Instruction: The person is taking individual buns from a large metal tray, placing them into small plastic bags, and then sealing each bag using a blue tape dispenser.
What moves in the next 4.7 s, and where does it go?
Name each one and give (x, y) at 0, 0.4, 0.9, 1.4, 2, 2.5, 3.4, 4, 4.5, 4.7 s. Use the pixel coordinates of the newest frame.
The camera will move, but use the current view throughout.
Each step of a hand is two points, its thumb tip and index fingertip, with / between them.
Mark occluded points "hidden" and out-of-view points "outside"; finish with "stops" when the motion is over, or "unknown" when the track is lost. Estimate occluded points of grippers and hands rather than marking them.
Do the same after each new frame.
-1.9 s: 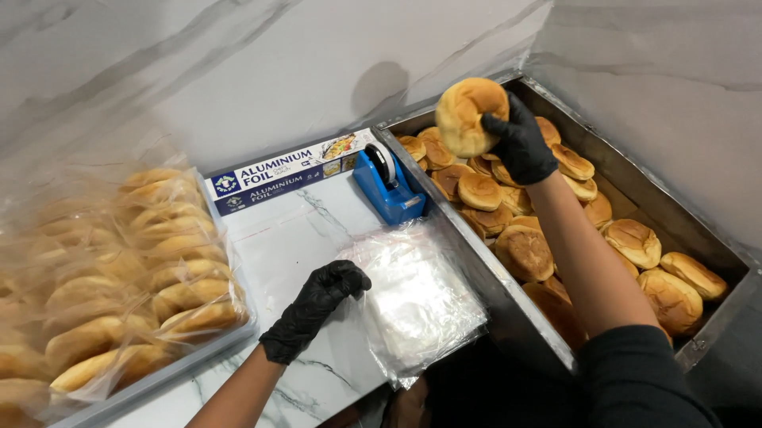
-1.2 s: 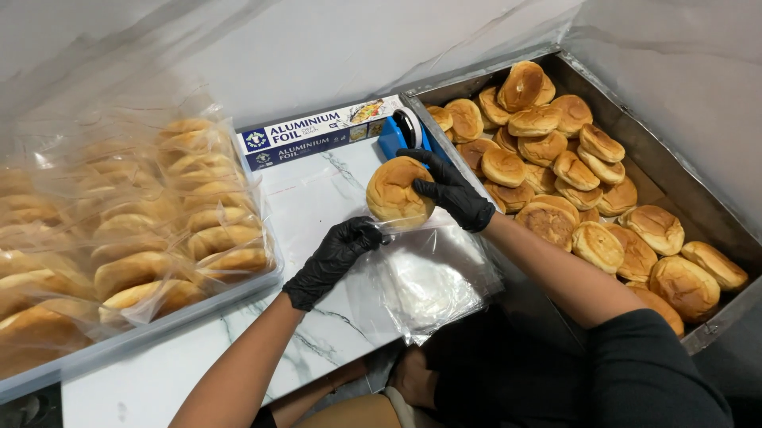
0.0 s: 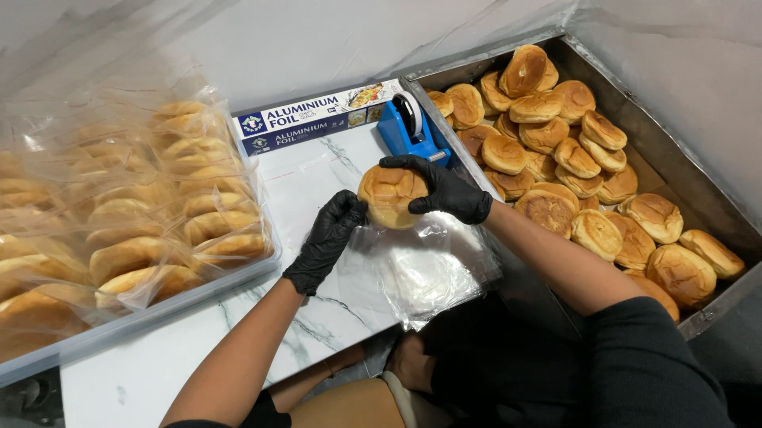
golden round bun: (393, 195) (401, 235) (411, 178) (382, 170) (380, 193) (368, 199) (356, 203) (369, 197) (404, 211) (389, 198)
clear plastic bag: (407, 238) (402, 240) (396, 189) (380, 184) (378, 200) (371, 199) (363, 196) (368, 190) (393, 200) (386, 195)
left hand: (366, 203)/(364, 206) (365, 203)/(362, 205) (311, 183)/(338, 168) (375, 211)/(365, 175) (369, 199)/(366, 182) (365, 198)/(370, 185) (349, 195)/(352, 185) (341, 184)/(358, 179) (397, 231)/(388, 196) (384, 214)/(377, 191)
right hand: (397, 207)/(384, 162) (395, 220)/(378, 204) (406, 175)/(408, 147) (392, 171)/(390, 137) (391, 184)/(396, 168) (400, 177)/(405, 171) (410, 174)/(414, 151) (395, 171)/(396, 172) (414, 167)/(415, 163) (409, 165)/(409, 151)

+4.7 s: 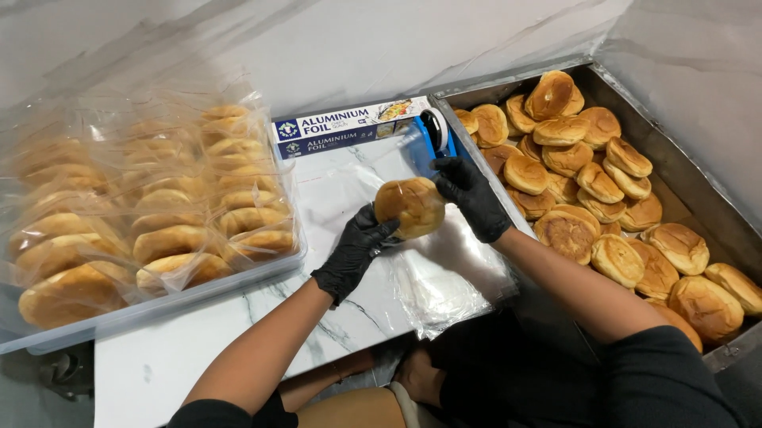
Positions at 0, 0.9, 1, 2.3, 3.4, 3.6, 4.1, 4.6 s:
golden round bun: (410, 207) (401, 204) (395, 209) (80, 287) (63, 290) stops
clear plastic bag: (407, 203) (401, 201) (396, 204) (74, 278) (57, 285) (61, 283) (67, 285) (67, 285)
left hand: (404, 222)/(399, 199) (399, 216)/(393, 195) (396, 215)/(389, 195) (70, 290)/(87, 264) (51, 301)/(36, 281) (41, 306)/(34, 281) (30, 287)/(31, 277) outside
right hand: (431, 177)/(431, 164) (428, 181)/(429, 178) (421, 187)/(424, 184) (448, 169)/(442, 167) (439, 182)/(432, 179) (438, 184)/(431, 181) stops

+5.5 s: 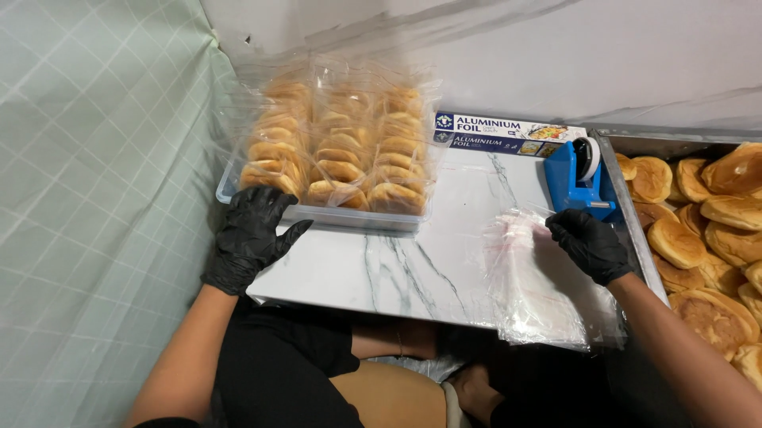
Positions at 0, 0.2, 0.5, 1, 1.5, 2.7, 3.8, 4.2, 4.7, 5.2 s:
clear plastic bag: hidden hidden hidden hidden (539, 289) (528, 170) (533, 260) (541, 258) (538, 265) (534, 267)
left hand: (307, 222)/(293, 199) (312, 216)/(288, 207) (320, 218)/(292, 209) (280, 191)/(248, 159) (475, 268)/(492, 238) (487, 178)/(495, 167) (511, 217)/(513, 198) (516, 232)/(517, 212) (513, 220)/(518, 213) (501, 208)/(497, 223)
right hand: (554, 229)/(551, 219) (549, 228)/(549, 222) (548, 232)/(548, 222) (551, 236)/(546, 221) (533, 243)/(537, 239) (543, 222)/(542, 222) (537, 215)/(539, 207) (551, 212)/(550, 210) (557, 213)/(556, 208) (565, 211)/(561, 209)

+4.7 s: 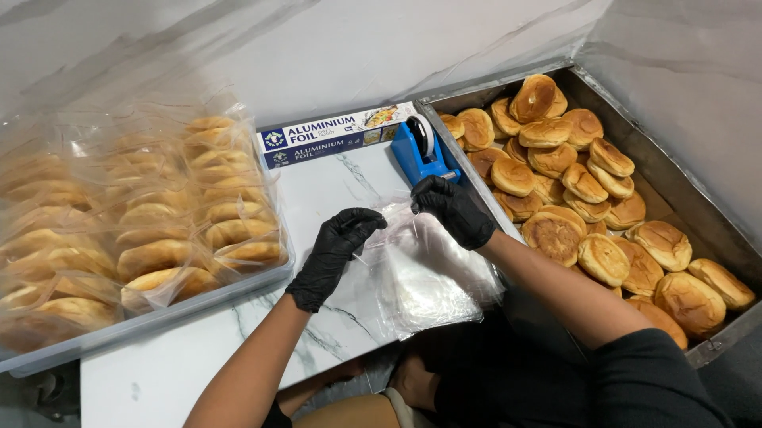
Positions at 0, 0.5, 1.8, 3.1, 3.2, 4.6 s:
clear plastic bag: (417, 256) (414, 258) (419, 253) (422, 259) (422, 258) (420, 272)
left hand: (377, 223)/(379, 214) (363, 212)/(366, 227) (358, 215)/(355, 216) (357, 216)/(361, 222) (359, 215)/(363, 226) (383, 239)/(383, 236)
right hand: (414, 198)/(411, 193) (418, 196)/(414, 194) (418, 192)/(415, 187) (408, 205)/(402, 202) (408, 205)/(404, 203) (406, 242)/(411, 233)

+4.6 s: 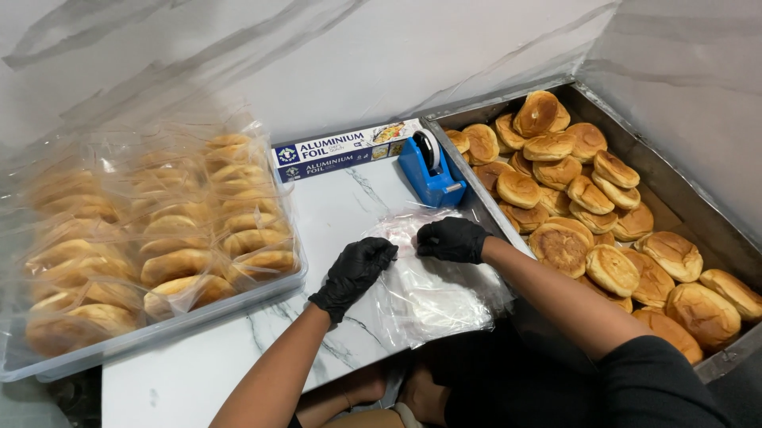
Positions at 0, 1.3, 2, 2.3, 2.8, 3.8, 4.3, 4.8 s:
golden round bun: (549, 146) (549, 146) (549, 146) (549, 146) (549, 146) (561, 166) (565, 132) (407, 206)
left hand: (393, 250)/(392, 247) (378, 238)/(383, 239) (377, 236)/(384, 244) (378, 236)/(384, 244) (378, 239)/(383, 246) (386, 243)/(388, 249) stops
right hand: (415, 253)/(420, 244) (432, 210)/(431, 212) (603, 181)/(635, 165) (599, 177)/(616, 168) (617, 173)/(643, 157) (553, 169)/(577, 144) (554, 142)/(581, 128) (414, 197)/(417, 157)

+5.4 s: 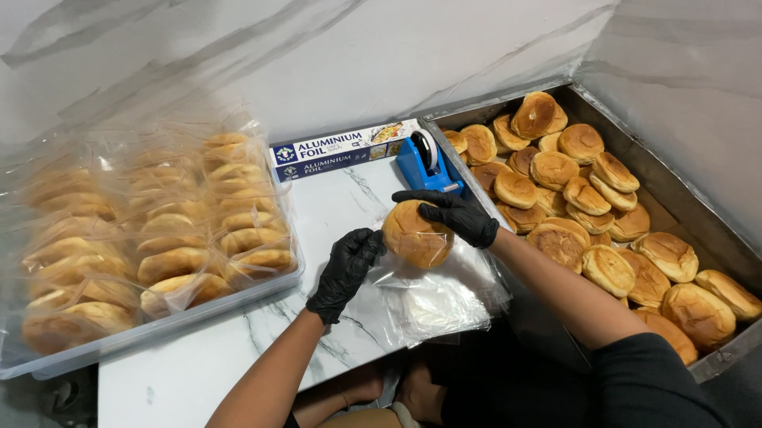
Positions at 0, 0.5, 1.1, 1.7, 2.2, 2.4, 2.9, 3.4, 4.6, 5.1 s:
golden round bun: (418, 234) (409, 225) (407, 258) (405, 260) (420, 202) (418, 201) (403, 214) (377, 229) (380, 233) (393, 219)
clear plastic bag: (423, 273) (419, 263) (410, 274) (405, 262) (407, 213) (406, 212) (395, 224) (383, 224) (394, 225) (402, 214)
left hand: (382, 232)/(382, 249) (374, 227)/(372, 244) (375, 227)/(371, 241) (378, 229)/(371, 243) (328, 211)/(356, 201) (364, 225)/(378, 212) (396, 241)/(386, 216) (383, 235)/(373, 215) (392, 250)/(383, 218) (388, 229)/(376, 204)
right hand: (408, 206)/(394, 190) (411, 227)/(401, 185) (398, 236)/(381, 220) (398, 249)/(389, 223) (428, 188)/(426, 168) (428, 186)/(432, 163) (417, 191)/(426, 183) (413, 199)/(413, 201) (406, 225)/(401, 199) (408, 211)/(402, 198)

